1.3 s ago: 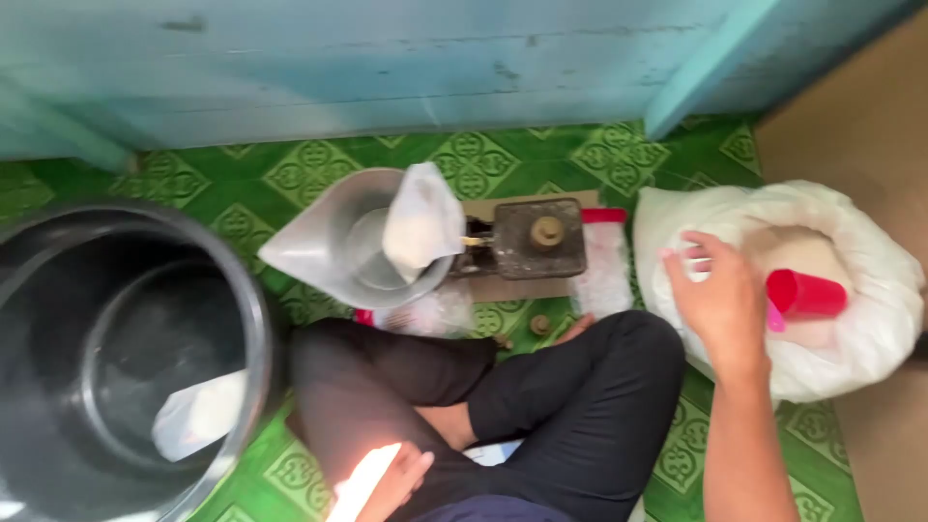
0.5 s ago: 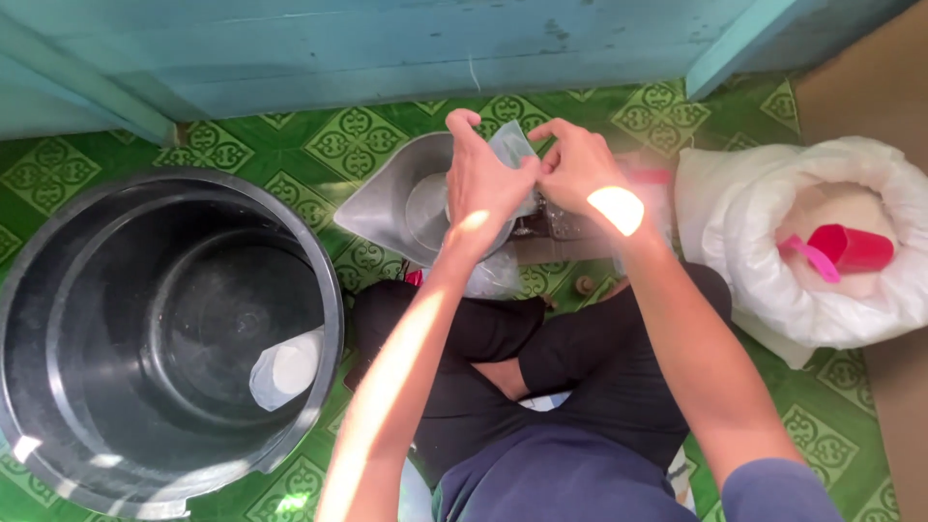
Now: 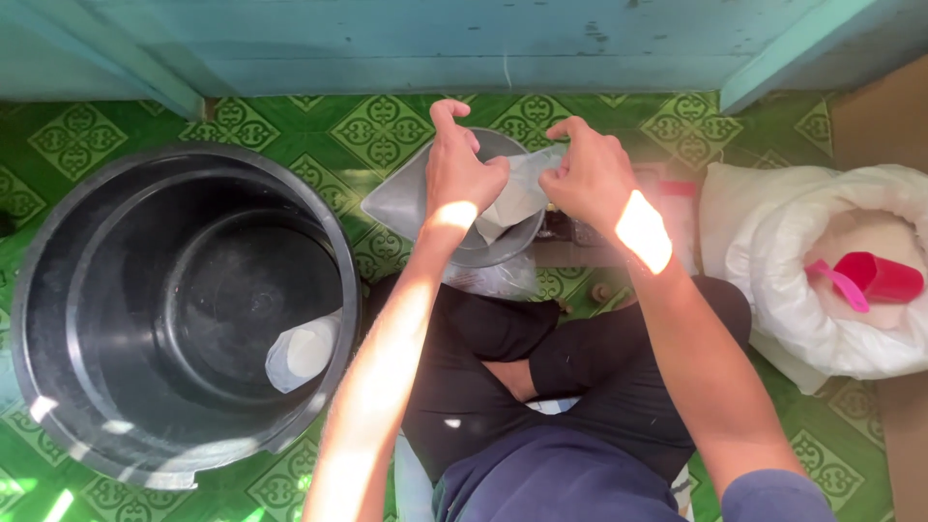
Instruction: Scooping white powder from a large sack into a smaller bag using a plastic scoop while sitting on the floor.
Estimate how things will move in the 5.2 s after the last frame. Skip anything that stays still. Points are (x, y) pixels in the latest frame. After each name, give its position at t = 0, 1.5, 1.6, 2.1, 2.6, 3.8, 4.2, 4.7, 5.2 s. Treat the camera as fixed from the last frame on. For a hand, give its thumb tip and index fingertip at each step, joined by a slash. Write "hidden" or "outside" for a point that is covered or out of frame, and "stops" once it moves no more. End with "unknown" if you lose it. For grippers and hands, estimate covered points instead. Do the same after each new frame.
pink plastic scoop: (841, 283) (841, 283) (841, 283) (841, 283) (841, 283) (841, 283) (824, 258) (837, 262) (844, 250)
small clear plastic bag of white powder: (516, 191) (518, 188) (523, 188) (525, 191) (524, 190) (478, 173) stops
left hand: (489, 164)/(461, 116) (489, 184)/(475, 133) (491, 186)/(477, 130) (517, 175)/(504, 130) (495, 156)/(513, 125) (517, 367)/(519, 356) (528, 402)/(489, 362) (525, 396)/(481, 362) (526, 394)/(489, 358)
right hand: (560, 177)/(555, 139) (556, 146)/(552, 140) (568, 138)/(557, 137) (566, 225)/(555, 178) (566, 222)/(561, 210) (723, 245)/(731, 236) (811, 261)/(832, 248) (838, 295)/(846, 278) (835, 288)/(851, 272)

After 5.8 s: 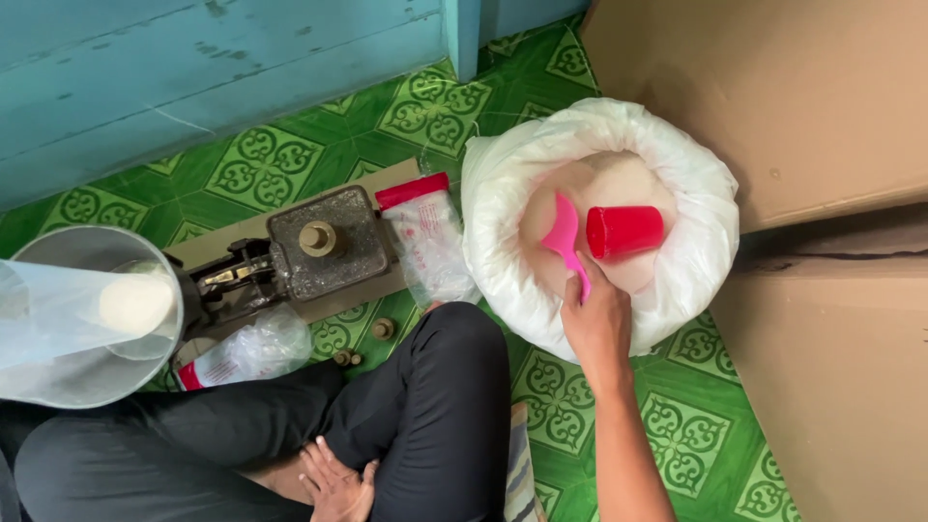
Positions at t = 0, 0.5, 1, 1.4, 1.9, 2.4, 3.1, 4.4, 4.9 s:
pink plastic scoop: (566, 242) (574, 256) (569, 254) (579, 251) (580, 254) (516, 279) outside outside outside
left hand: (375, 462)/(317, 444) (377, 461)/(318, 442) (380, 462)/(320, 442) (381, 460)/(322, 440) (382, 456)/(325, 437) (383, 458)/(327, 439) (376, 464)/(297, 455) (356, 477)/(276, 466) (357, 475)/(278, 464)
right hand: (572, 281)/(577, 256) (579, 310)/(591, 285) (580, 304)/(587, 281) (583, 304)/(594, 285) (585, 309)/(598, 288) (533, 342)/(553, 315) (4, 409)/outside outside outside

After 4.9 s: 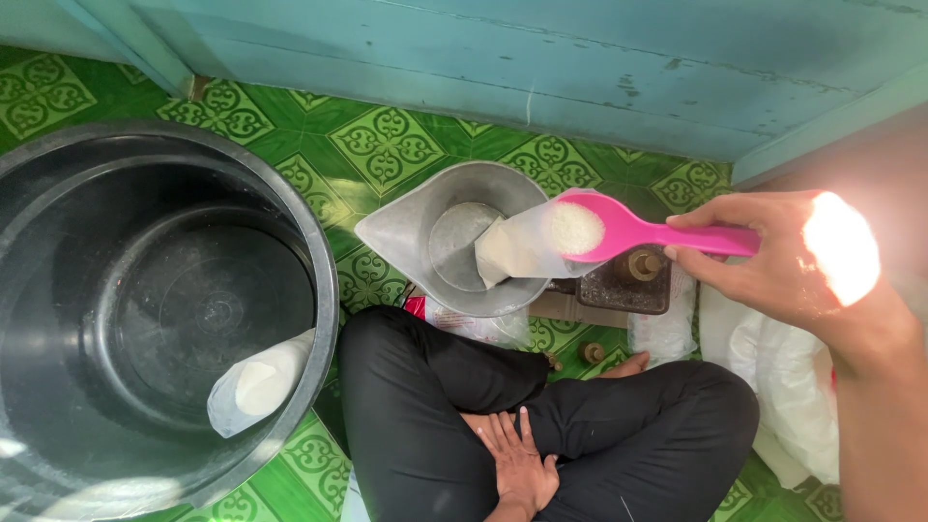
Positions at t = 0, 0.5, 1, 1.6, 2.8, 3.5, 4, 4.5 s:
pink plastic scoop: (629, 232) (625, 232) (623, 231) (628, 227) (631, 231) (645, 247) (780, 291) outside
left hand: (551, 456)/(516, 411) (551, 455)/(516, 410) (551, 456)/(515, 411) (551, 454)/(515, 408) (550, 453)/(515, 408) (552, 450)/(516, 407) (543, 453)/(517, 406) (528, 454)/(505, 407)
right hand: (690, 260)/(686, 221) (688, 258)/(689, 223) (680, 259)/(677, 222) (680, 253)/(682, 217) (686, 263)/(687, 225) (701, 274)/(706, 259) (816, 360)/(832, 330) outside

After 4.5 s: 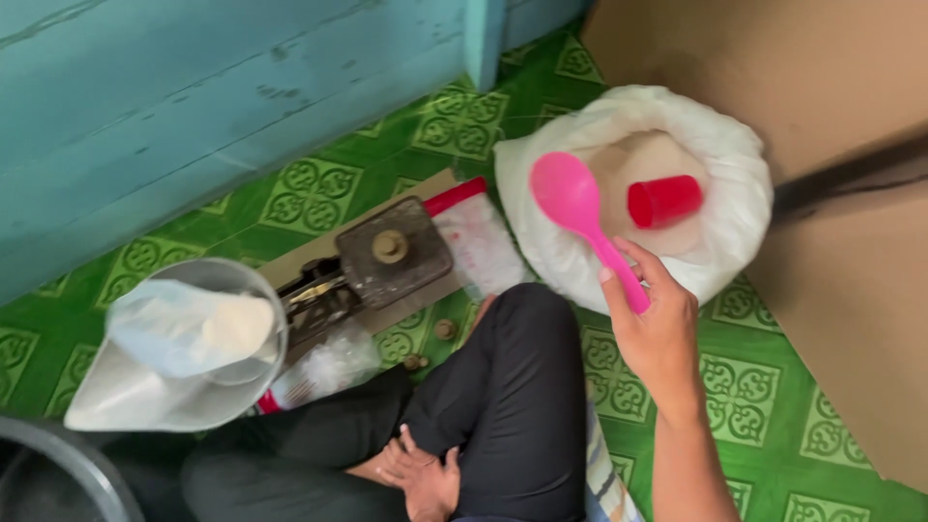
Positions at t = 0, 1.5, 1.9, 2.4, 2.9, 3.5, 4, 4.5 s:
pink plastic scoop: (584, 220) (639, 229) (629, 231) (622, 231) (624, 232) (629, 231) (601, 231) (356, 302)
right hand: (606, 278)/(620, 243) (651, 275)/(658, 252) (643, 276)/(648, 256) (641, 274)/(644, 257) (632, 276)/(641, 257) (639, 276)/(647, 258) (631, 273)/(641, 254) (408, 325)/(405, 288)

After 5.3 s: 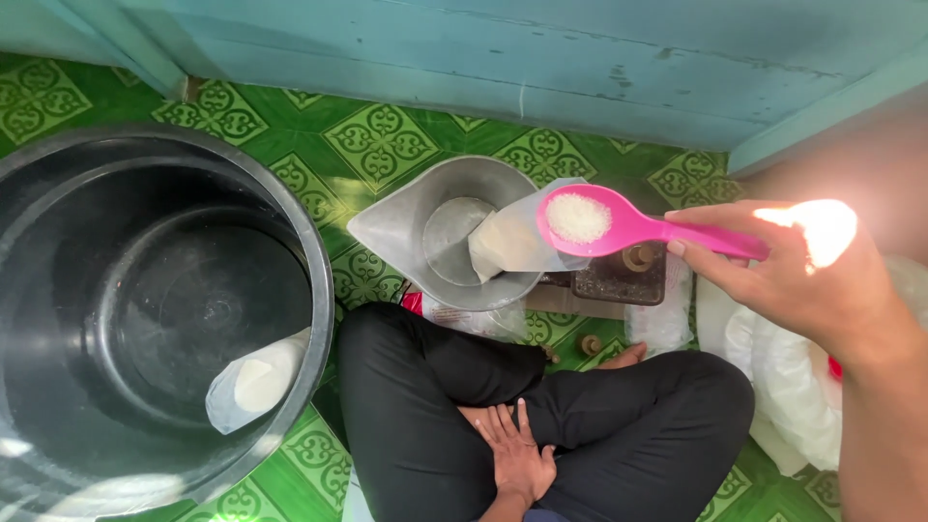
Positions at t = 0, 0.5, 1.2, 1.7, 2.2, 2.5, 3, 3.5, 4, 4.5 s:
pink plastic scoop: (634, 228) (610, 226) (612, 223) (610, 222) (613, 219) (614, 220) (618, 221) (621, 221) (620, 220) (613, 221)
right hand: (685, 247)/(685, 216) (662, 247)/(663, 213) (659, 246)/(660, 213) (654, 242)/(655, 212) (656, 244)/(656, 210) (657, 243)/(664, 210) (663, 248)/(667, 214) (664, 245)/(671, 213) (666, 246)/(668, 214) (657, 240)/(665, 214)

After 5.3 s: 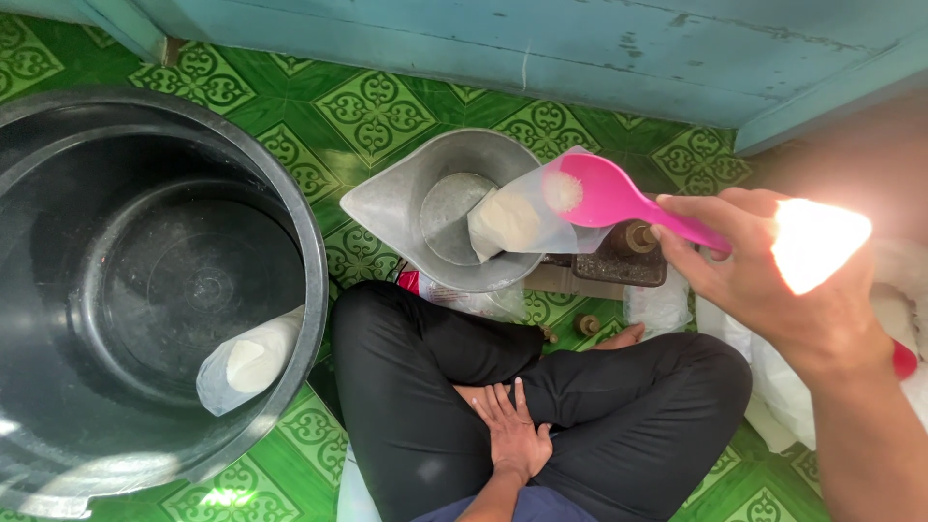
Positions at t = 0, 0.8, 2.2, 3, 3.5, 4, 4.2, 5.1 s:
pink plastic scoop: (625, 202) (629, 197) (920, 353) (895, 355) (868, 361) (881, 365) (883, 365) outside
right hand: (672, 214)/(683, 195) (674, 219)/(688, 197) (914, 398)/outside (893, 394)/(900, 370) (874, 409)/(875, 394) (875, 409)/(889, 398) (875, 408)/(890, 397) outside

